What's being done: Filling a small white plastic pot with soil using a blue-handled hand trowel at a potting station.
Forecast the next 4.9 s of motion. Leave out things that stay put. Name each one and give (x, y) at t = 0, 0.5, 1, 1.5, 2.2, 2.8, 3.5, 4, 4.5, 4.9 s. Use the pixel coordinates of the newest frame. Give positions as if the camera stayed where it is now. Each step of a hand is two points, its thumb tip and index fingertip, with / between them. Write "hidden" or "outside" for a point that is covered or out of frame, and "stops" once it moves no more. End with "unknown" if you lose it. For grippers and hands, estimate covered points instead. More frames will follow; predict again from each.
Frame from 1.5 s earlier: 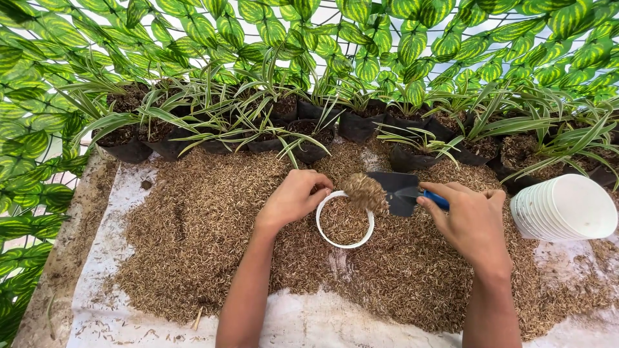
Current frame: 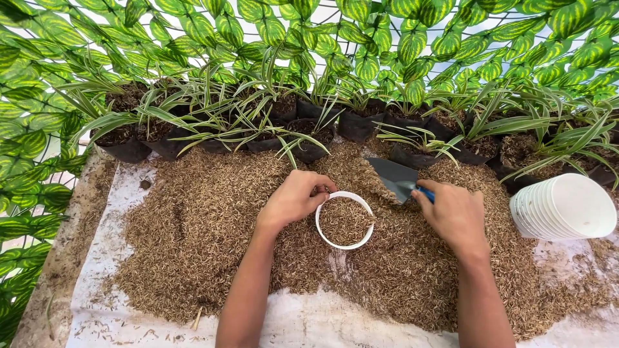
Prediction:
blue-handled hand trowel: (405, 184) (391, 205) (430, 175) (402, 184) (389, 198) (410, 195) (399, 202) (406, 205) (395, 221) (390, 213)
right hand: (417, 194)/(417, 189) (405, 216)/(408, 192) (425, 180)/(419, 184) (383, 189)/(377, 204) (379, 201)/(371, 204) (405, 196)/(399, 194) (385, 199)/(381, 201) (392, 203)/(388, 212) (376, 218)/(371, 221) (376, 209)/(372, 209)

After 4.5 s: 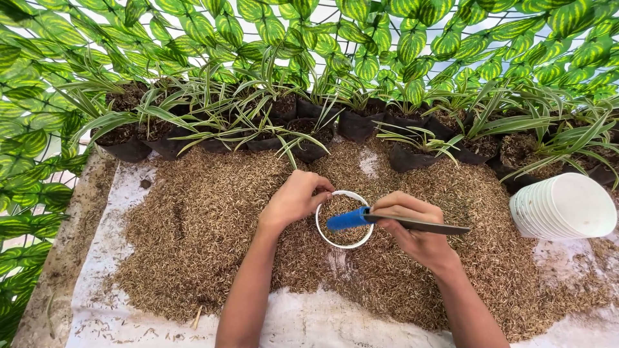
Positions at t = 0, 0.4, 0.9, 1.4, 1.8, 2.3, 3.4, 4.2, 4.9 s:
blue-handled hand trowel: (395, 221) (390, 213) (406, 211) (415, 210) (407, 195) (401, 164) (384, 181) (389, 168) (402, 192)
right hand: (375, 218)/(370, 221) (376, 209)/(371, 208) (391, 207)/(388, 209) (401, 208)/(399, 215) (392, 198)/(390, 204) (407, 186)/(404, 174) (401, 192)/(396, 180) (403, 184)/(400, 175) (418, 204)/(411, 194)

